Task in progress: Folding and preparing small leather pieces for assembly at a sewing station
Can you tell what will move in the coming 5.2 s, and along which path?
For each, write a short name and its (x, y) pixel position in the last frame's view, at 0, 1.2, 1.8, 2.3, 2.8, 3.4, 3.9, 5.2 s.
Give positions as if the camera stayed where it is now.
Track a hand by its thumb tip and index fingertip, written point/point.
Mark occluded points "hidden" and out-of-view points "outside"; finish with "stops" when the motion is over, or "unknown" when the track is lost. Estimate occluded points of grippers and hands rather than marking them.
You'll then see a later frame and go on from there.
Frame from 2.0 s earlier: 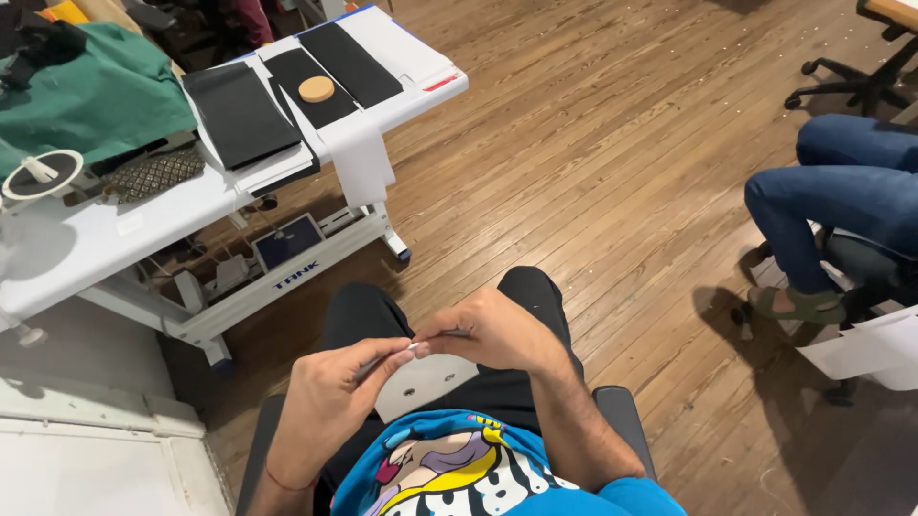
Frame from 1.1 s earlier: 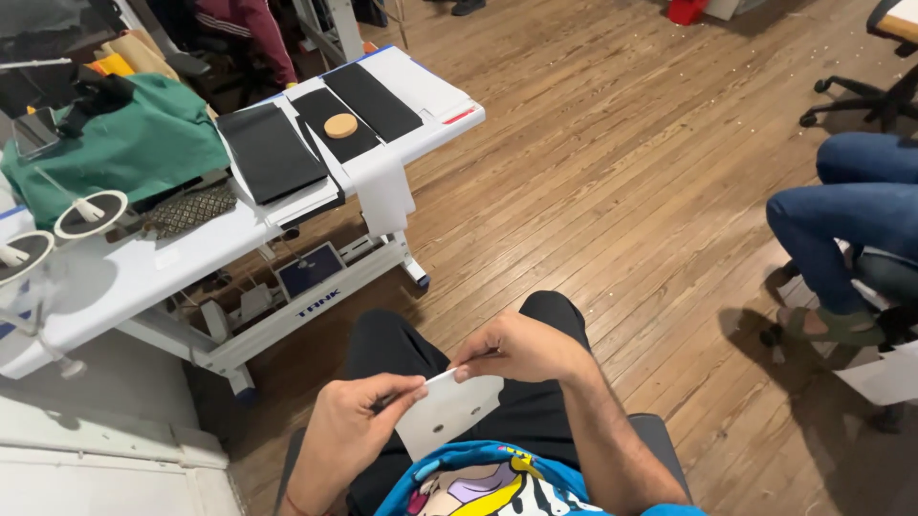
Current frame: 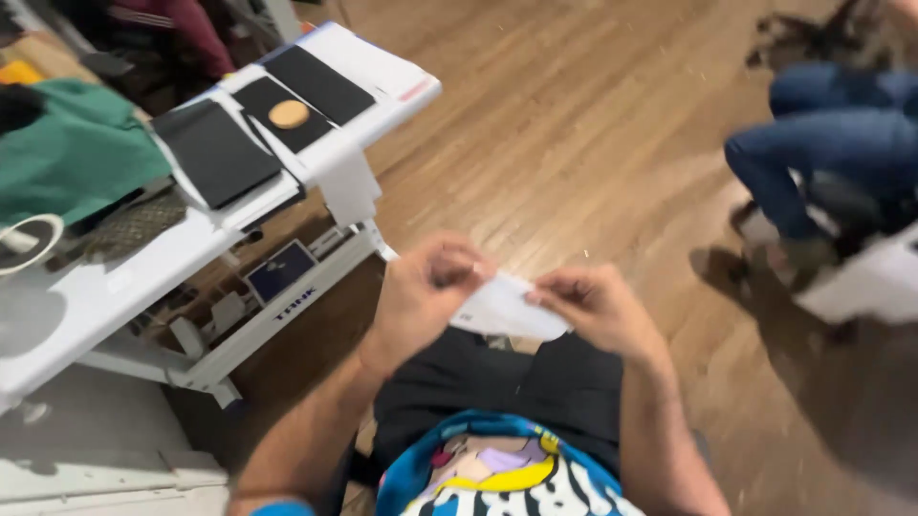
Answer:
white leather piece with two eyelets: (502, 307) (712, 410) (594, 370) (530, 373) (510, 371) (527, 365) (544, 284) (555, 290)
left hand: (489, 278)/(488, 261) (720, 335)/(707, 312) (611, 342)/(608, 332) (542, 346)/(533, 324) (515, 336)/(515, 321) (516, 340)/(518, 328) (535, 243)/(541, 238) (534, 246)/(544, 243)
right hand: (533, 301)/(529, 300) (788, 438)/(772, 440) (633, 370)/(634, 371) (558, 345)/(576, 367) (533, 341)/(524, 344) (574, 359)/(579, 365) (610, 279)/(601, 277) (622, 293)/(622, 298)

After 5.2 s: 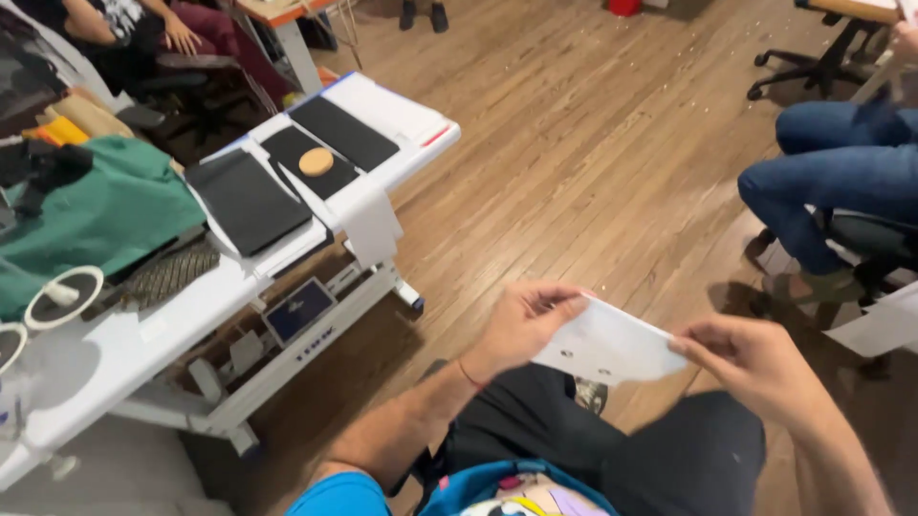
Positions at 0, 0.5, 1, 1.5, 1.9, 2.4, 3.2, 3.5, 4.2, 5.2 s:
white leather piece with two eyelets: (607, 344) (675, 364) (725, 408) (696, 385) (643, 368) (582, 343) outside outside outside outside
left hand: (586, 301)/(595, 297) (679, 310)/(688, 306) (765, 370)/(779, 368) (740, 354)/(759, 352) (670, 321)/(689, 320) (598, 300)/(610, 294) outside outside outside outside
right hand: (675, 346)/(674, 351) (731, 398)/(732, 400) (779, 470)/(788, 471) (736, 442)/(741, 446) (691, 408)/(693, 412) (635, 380)/(634, 384) outside outside outside outside

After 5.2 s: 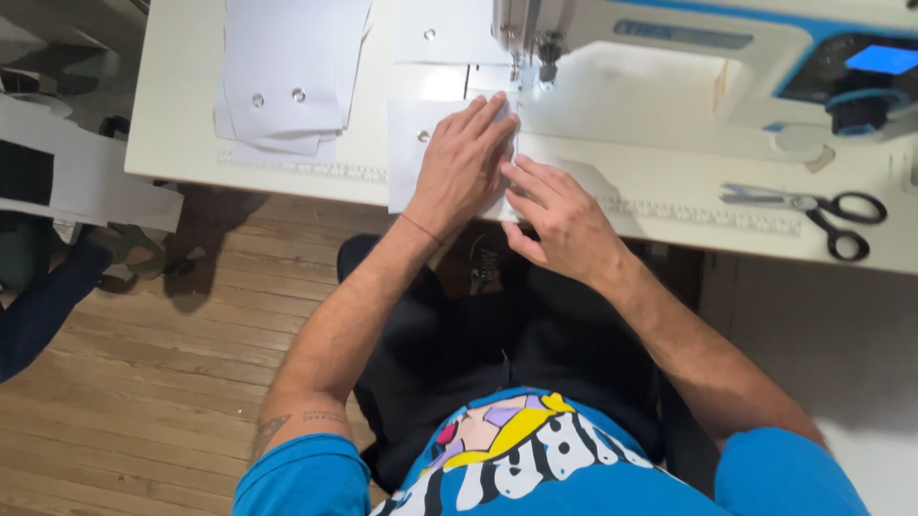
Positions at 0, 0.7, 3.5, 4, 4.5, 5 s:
white leather piece with two eyelets: (450, 158) (446, 118) hidden hidden hidden (446, 118)
left hand: (507, 145)/(514, 120) (504, 130)/(518, 93) unknown
right hand: (504, 223)/(506, 195) (492, 204)/(497, 166) unknown

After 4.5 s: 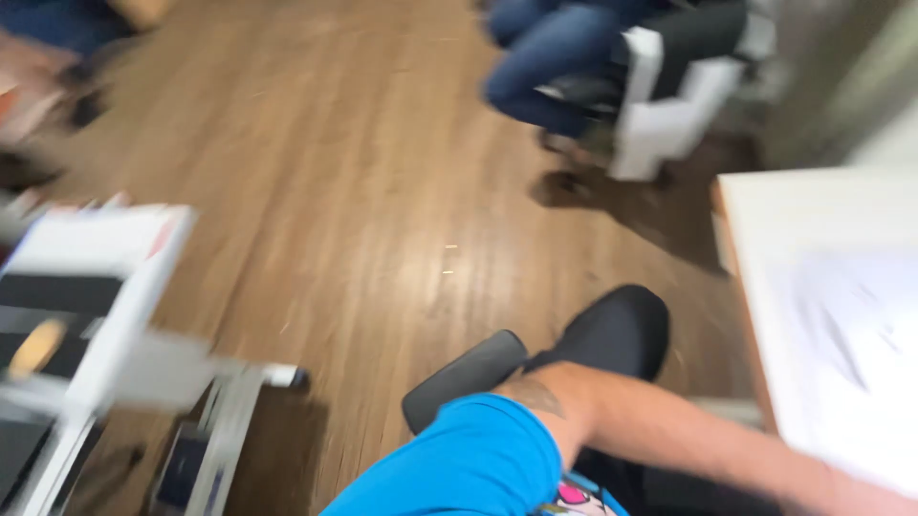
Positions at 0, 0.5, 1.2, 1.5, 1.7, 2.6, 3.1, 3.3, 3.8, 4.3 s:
right hand: (799, 388)/(825, 334) outside outside outside outside outside outside outside outside outside

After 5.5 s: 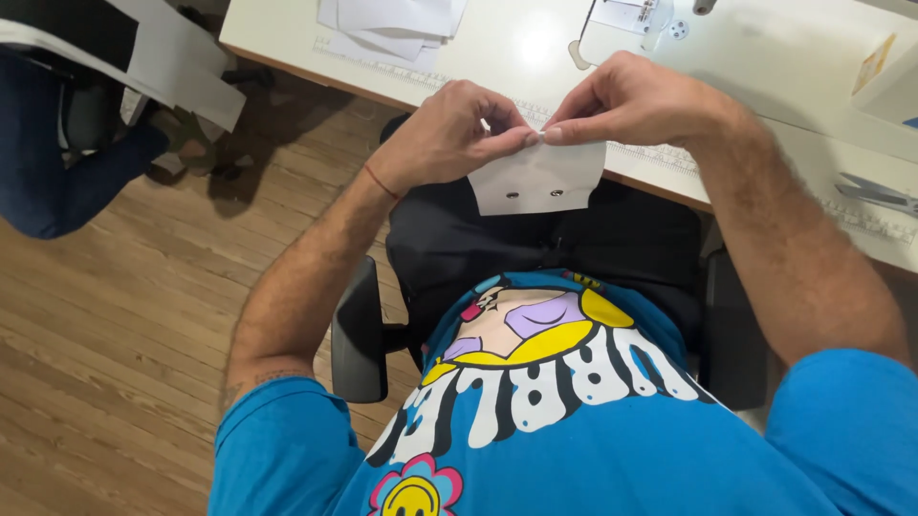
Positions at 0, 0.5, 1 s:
left hand: (539, 137)/(527, 147) (516, 145)/(504, 157) (490, 148)/(492, 144)
right hand: (545, 141)/(548, 147) (529, 142)/(529, 142) (532, 135)/(536, 129)

